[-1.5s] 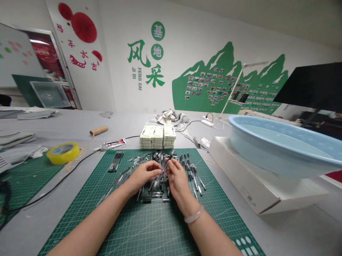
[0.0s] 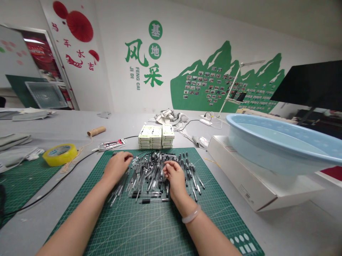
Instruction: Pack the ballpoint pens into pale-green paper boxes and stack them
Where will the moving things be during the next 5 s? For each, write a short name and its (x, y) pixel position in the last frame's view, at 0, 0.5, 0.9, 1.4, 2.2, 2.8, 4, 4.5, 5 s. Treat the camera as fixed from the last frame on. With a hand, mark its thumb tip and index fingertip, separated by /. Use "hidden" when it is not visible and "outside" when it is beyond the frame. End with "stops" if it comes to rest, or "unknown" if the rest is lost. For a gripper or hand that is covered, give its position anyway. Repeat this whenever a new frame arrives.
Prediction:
left hand: (132, 158)/(134, 158) (155, 178)/(153, 176) (155, 177)/(153, 176) (149, 169)/(148, 170) (132, 163)/(132, 164) (142, 154)/(143, 152) (143, 167)/(141, 171) (127, 146)/(127, 145) (126, 145)/(125, 146)
right hand: (167, 164)/(166, 164) (162, 172)/(164, 168) (164, 171)/(166, 169) (169, 171)/(167, 171) (165, 174)/(164, 174) (158, 177)/(157, 176) (159, 170)/(159, 165) (158, 175)/(154, 172) (159, 175)/(155, 172)

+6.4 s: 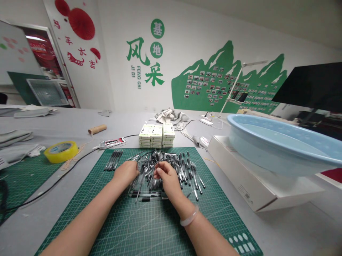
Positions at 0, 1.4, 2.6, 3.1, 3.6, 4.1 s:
clear pen with black cap: (137, 171) (148, 162) (151, 162) (151, 164) (121, 145) (106, 161)
left hand: (137, 171)/(136, 172) (147, 157)/(148, 156) (150, 158)/(151, 156) (150, 158)/(151, 157) (128, 147)/(129, 145) (110, 156)/(110, 154)
right hand: (158, 169)/(156, 168) (157, 172)/(153, 170) (154, 169)/(155, 169) (154, 169)/(152, 173) (157, 165)/(156, 166) (160, 168)/(158, 167)

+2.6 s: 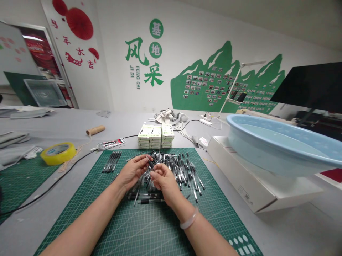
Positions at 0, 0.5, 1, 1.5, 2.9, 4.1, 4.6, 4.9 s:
clear pen with black cap: (149, 165) (149, 167) (119, 147) (104, 163) stops
thin black pen refill: hidden hidden hidden hidden (137, 177) (138, 151) (149, 157) (151, 164)
left hand: (149, 159)/(150, 158) (148, 159)/(150, 159) (126, 149)/(127, 147) (109, 157)/(108, 155) (137, 172)/(135, 176) (140, 151)/(141, 152) (150, 160)/(151, 160) (149, 158)/(149, 157)
right hand: (153, 171)/(154, 171) (153, 170)/(150, 175) (156, 167)/(155, 168) (159, 169)/(157, 168) (153, 179)/(152, 177) (156, 176)/(152, 169) (155, 174)/(152, 167) (154, 173)/(152, 168)

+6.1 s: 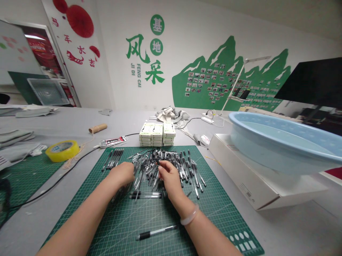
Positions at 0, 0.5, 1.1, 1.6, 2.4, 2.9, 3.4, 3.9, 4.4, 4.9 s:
clear pen with black cap: (132, 175) (146, 160) (151, 165) (151, 166) (150, 167) (155, 164) (105, 156) (87, 165) stops
clear pen with black cap and grip: (156, 232) (156, 232) (156, 232) (156, 232) (156, 232) (156, 232) (156, 232) (168, 250) (154, 191) hidden
left hand: (129, 178)/(129, 180) (149, 160)/(147, 159) (149, 163)/(150, 162) (149, 164)/(151, 162) (149, 165)/(150, 163) (157, 161)/(158, 161) (114, 152)/(111, 154) outside/(159, 246) (148, 189)/(147, 189) (150, 165)/(149, 166)
right hand: (160, 167)/(158, 163) (158, 169)/(155, 165) (156, 172)/(153, 166) (151, 172)/(155, 169) (152, 171)/(153, 173) (158, 164)/(155, 169) (161, 166)/(160, 166) (166, 164)/(165, 163) (156, 171)/(154, 170) (168, 160)/(167, 159)

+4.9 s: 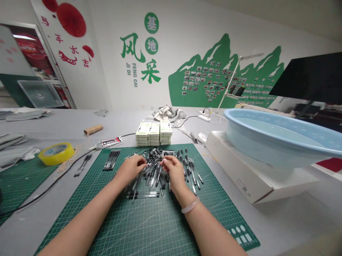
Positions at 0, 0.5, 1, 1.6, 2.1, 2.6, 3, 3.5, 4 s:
clear pen with black cap: hidden hidden hidden hidden hidden (128, 173) (131, 160) (142, 159) (147, 164)
thin black pen refill: hidden (143, 167) (126, 144) (132, 146) (145, 159) (147, 161) (146, 161) hidden hidden
left hand: (147, 165)/(146, 166) (145, 165)/(143, 168) (137, 151)/(137, 152) (142, 153)/(142, 154) (143, 153)/(144, 155) (132, 172)/(128, 172) (138, 156)/(137, 158) (142, 154)/(143, 155) (146, 158)/(146, 157)
right hand: (164, 159)/(164, 158) (163, 158)/(159, 161) (152, 169)/(151, 160) (151, 172)/(149, 164) (153, 171)/(151, 163) (154, 168)/(154, 162) (153, 170)/(153, 163) (151, 172)/(151, 166) (150, 171)/(152, 166)

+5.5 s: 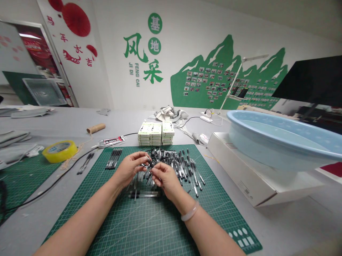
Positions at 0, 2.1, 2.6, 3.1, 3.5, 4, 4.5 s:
clear pen with black cap: (84, 164) (92, 155) (107, 157) (107, 158) (106, 159) stops
clear pen with black cap: (149, 167) (91, 156) (109, 157) (109, 158) stops
left hand: (148, 158)/(149, 157) (95, 160)/(90, 162) (110, 156)/(108, 153) (122, 156)/(122, 156) (130, 165)/(128, 166) (138, 173)/(136, 176) (145, 163)/(138, 167)
right hand: (152, 169)/(153, 171) (156, 167)/(154, 167) (157, 167)/(155, 166) (159, 165)/(157, 165) (159, 165)/(157, 165) (161, 165)/(159, 164) (163, 167)/(156, 162)

